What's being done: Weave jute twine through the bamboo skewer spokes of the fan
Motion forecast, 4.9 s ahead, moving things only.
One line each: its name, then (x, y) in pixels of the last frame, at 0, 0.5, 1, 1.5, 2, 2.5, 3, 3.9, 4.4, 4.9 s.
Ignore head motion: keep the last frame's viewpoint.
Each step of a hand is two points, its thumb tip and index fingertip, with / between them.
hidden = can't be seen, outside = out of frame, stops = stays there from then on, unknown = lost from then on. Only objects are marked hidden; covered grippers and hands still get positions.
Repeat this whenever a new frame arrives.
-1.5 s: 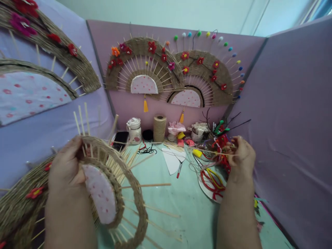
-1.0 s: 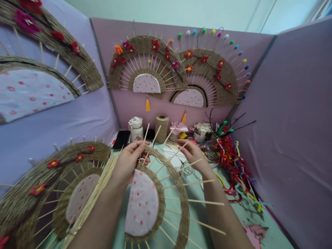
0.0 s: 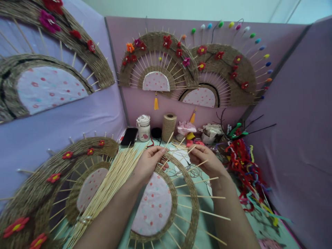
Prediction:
unfinished skewer and jute fan: (168, 201) (172, 207) (168, 200) (168, 205) (162, 205) (160, 200) (161, 193) (160, 194) (159, 192) (160, 188)
left hand: (169, 149)/(168, 152) (178, 155)/(176, 158) (163, 145)/(165, 148) (166, 150)/(170, 155) (164, 150)/(162, 156) (157, 146)/(157, 151) (151, 141)/(155, 144) (153, 148)/(159, 143) (151, 146)/(156, 141) (147, 143)/(152, 137)
right hand: (190, 149)/(190, 154) (196, 144)/(194, 146) (201, 144)/(188, 157) (194, 149)/(183, 164) (193, 146)/(189, 152) (211, 140)/(198, 144) (192, 152)/(183, 161) (186, 152)/(181, 161) (194, 146)/(186, 150) (200, 142)/(193, 145)

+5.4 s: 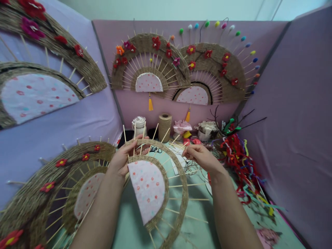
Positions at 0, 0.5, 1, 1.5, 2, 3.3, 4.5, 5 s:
unfinished skewer and jute fan: (161, 185) (163, 184) (161, 184) (159, 179) (159, 174) (159, 149) (158, 144) (167, 143)
loose jute twine strand: (190, 166) (191, 167) (192, 166) (192, 162) (193, 167) (198, 161) (198, 163) (200, 160)
left hand: (139, 142)/(143, 134) (139, 142)/(143, 135) (137, 141)/(141, 133) (132, 139)/(136, 133) (131, 139)/(134, 133) (150, 147)/(147, 141) (147, 144)/(146, 139) (159, 156)/(157, 151)
right hand: (185, 147)/(183, 156) (182, 150)/(184, 159) (185, 149)/(183, 154) (194, 140)/(191, 144) (185, 150)/(185, 156) (203, 137)/(201, 145) (191, 143)/(190, 151) (202, 141)/(200, 148)

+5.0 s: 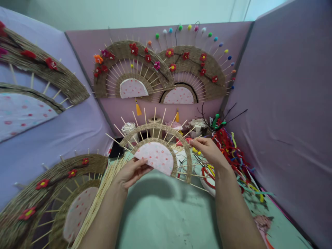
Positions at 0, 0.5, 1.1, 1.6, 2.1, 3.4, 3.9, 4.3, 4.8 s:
unfinished skewer and jute fan: (157, 147) (149, 146) (143, 143) (142, 139) (140, 139) (126, 132) (128, 136) (129, 136) (138, 138)
loose jute twine strand: (190, 159) (190, 159) (189, 160) (190, 162) (188, 164) (185, 164) (184, 164) (185, 165) (185, 168)
left hand: (149, 161)/(147, 157) (143, 159)/(142, 156) (138, 157)/(137, 154) (135, 155)/(134, 152) (134, 155)/(133, 152) (123, 148)/(122, 144) (128, 151)/(125, 147) (125, 152)/(123, 149) (128, 151)/(129, 147)
right hand: (189, 141)/(189, 147) (187, 140)/(186, 145) (195, 134)/(193, 138) (200, 134)/(185, 144) (195, 140)/(181, 146) (178, 143)/(172, 143) (176, 146)/(176, 147) (180, 152)/(183, 157) (176, 155)/(178, 160)

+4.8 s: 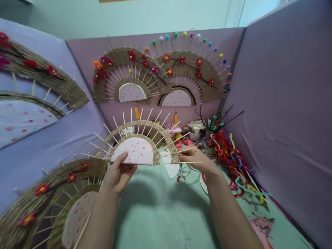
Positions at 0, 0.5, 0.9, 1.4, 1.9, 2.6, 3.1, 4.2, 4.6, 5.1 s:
unfinished skewer and jute fan: (137, 141) (134, 140) (134, 144) (141, 148) (143, 147) (135, 145) (131, 143) (140, 144) (143, 146) (135, 143)
loose jute twine strand: (184, 170) (183, 171) (182, 174) (180, 178) (181, 176) (185, 166) (188, 165) (184, 171) (185, 172) (186, 167)
left hand: (128, 155)/(128, 151) (129, 153)/(127, 146) (142, 157)/(145, 153) (154, 164)/(154, 159) (156, 171)/(161, 157) (151, 168)/(153, 152) (151, 167)/(156, 159) (153, 173)/(161, 167) (149, 177)/(158, 168) (140, 178)/(149, 169)
right hand: (175, 158)/(177, 162) (171, 157)/(174, 164) (165, 163)/(170, 172) (167, 168)/(171, 176) (169, 166)/(177, 172) (182, 157)/(186, 159) (188, 153)/(190, 149) (173, 151)/(176, 147) (178, 159)/(176, 151) (183, 152)/(187, 148)

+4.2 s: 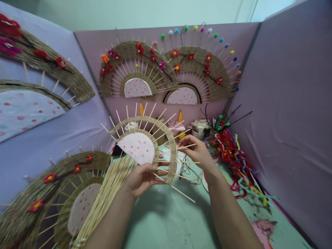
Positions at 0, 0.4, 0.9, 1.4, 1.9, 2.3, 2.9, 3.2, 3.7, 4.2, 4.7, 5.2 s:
unfinished skewer and jute fan: (145, 140) (148, 141) (140, 139) (142, 140) (146, 141) (143, 139) (147, 151) (144, 150) (142, 151) (146, 156) (144, 153) (103, 146)
loose jute twine strand: (188, 168) (189, 169) (190, 164) (189, 167) (185, 165) (182, 166) (186, 168) (187, 166) (187, 163) (182, 163) (175, 175) (175, 157)
left hand: (157, 168)/(165, 163) (153, 173)/(161, 164) (144, 173)/(153, 164) (143, 178)/(152, 169) (146, 180)/(155, 172) (143, 168)/(156, 159) (138, 155)/(150, 153) (135, 155)/(146, 151) (135, 156)/(144, 152) (135, 158)/(149, 153) (139, 154)/(150, 144) (99, 150)/(108, 135)
right hand: (178, 148)/(181, 144) (182, 156)/(181, 149) (188, 150)/(192, 146) (188, 149)/(190, 149) (179, 149)/(181, 148) (176, 147)/(175, 148) (178, 150)/(177, 152) (179, 146)/(181, 149) (183, 144)/(184, 146) (180, 144)/(182, 148) (157, 167)/(158, 173) (178, 155)/(180, 155)

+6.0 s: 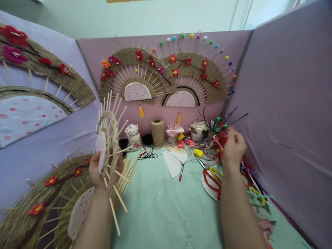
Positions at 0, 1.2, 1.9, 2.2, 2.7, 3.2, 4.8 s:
unfinished skewer and jute fan: (106, 147) (151, 165) (140, 222) (151, 219) stops
loose jute twine strand: (189, 156) (190, 171) (184, 171) (184, 175) (206, 183) stops
left hand: (99, 153)/(108, 139) (144, 166)/(160, 161) (128, 233)/(131, 228) (132, 198)/(126, 193) (164, 125)/(162, 121) (148, 123)/(144, 124) (162, 129)/(158, 128)
right hand: (229, 133)/(221, 133) (164, 159)/(163, 160) (179, 155)/(180, 153) (181, 169)/(176, 160) (179, 163)/(177, 155) (183, 158)/(181, 152) (303, 243)/(286, 227)

